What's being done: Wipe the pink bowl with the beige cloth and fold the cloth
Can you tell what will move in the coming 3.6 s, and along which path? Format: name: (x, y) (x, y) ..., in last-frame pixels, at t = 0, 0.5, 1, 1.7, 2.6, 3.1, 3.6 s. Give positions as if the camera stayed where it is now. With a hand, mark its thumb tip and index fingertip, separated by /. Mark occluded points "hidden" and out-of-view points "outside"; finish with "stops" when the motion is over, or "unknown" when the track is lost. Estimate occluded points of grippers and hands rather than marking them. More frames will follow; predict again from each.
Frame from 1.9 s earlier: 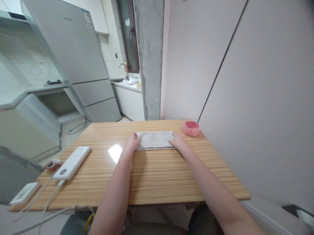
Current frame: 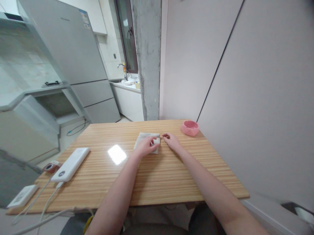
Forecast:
beige cloth: (147, 142) (162, 150) (205, 154) (210, 155) stops
pink bowl: (190, 128) (190, 128) (190, 128) (190, 128) (155, 135) (123, 128) (104, 134)
left hand: (157, 145)/(157, 141) (148, 136)/(148, 141) (149, 141)/(150, 141) (154, 144)/(157, 143) (155, 142)/(156, 136) (128, 133)/(127, 132) (111, 137)/(109, 135)
right hand: (163, 137)/(161, 137) (160, 149)/(164, 146) (201, 151)/(201, 147) (151, 142)/(148, 138) (158, 141)/(158, 139) (177, 135)/(178, 130) (185, 146)/(184, 147)

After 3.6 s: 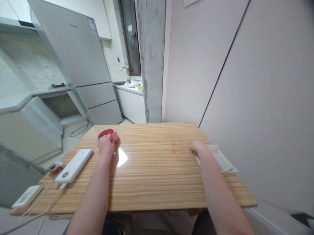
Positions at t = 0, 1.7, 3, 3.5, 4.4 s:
beige cloth: (216, 159) (97, 166) (102, 165) stops
pink bowl: (107, 136) (109, 138) (109, 138) (114, 132) (160, 140)
left hand: (114, 139)/(112, 137) (122, 151)/(123, 149) (136, 129)/(137, 129) (120, 133)/(120, 137) (162, 146)/(161, 150)
right hand: (189, 150)/(188, 150) (158, 140)/(160, 141) (159, 144)/(159, 137) (161, 139)/(162, 136) (163, 137)/(163, 134)

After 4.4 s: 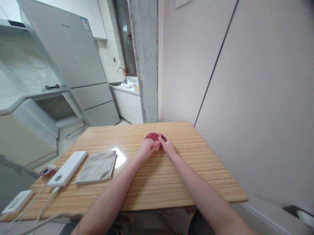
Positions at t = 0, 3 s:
beige cloth: (97, 167) (152, 143)
pink bowl: (155, 140) (146, 138)
left hand: (157, 146)/(156, 150) (147, 136)/(143, 129)
right hand: (158, 137)/(158, 134) (151, 146)/(148, 146)

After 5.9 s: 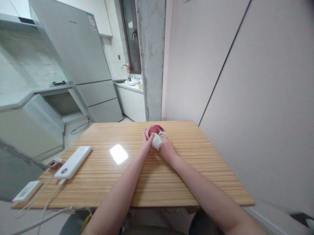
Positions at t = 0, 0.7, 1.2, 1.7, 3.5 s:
beige cloth: (158, 140) (157, 141) (156, 142) (155, 142) (175, 128)

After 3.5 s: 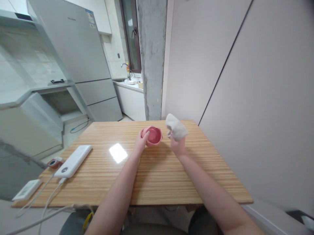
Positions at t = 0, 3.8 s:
beige cloth: (176, 127) (156, 140)
right hand: (168, 134)/(168, 125) (154, 146)/(150, 139)

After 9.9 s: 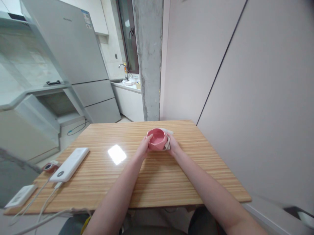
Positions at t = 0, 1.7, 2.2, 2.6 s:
beige cloth: (168, 139) (157, 147) (156, 157) (156, 157)
pink bowl: (158, 139) (151, 136) (146, 134) (155, 135)
left hand: (153, 134)/(155, 133) (147, 134)/(147, 132) (141, 132)/(144, 129) (149, 132)/(151, 131)
right hand: (164, 133)/(160, 132) (159, 134)/(156, 135) (157, 137)/(158, 142) (153, 146)/(157, 140)

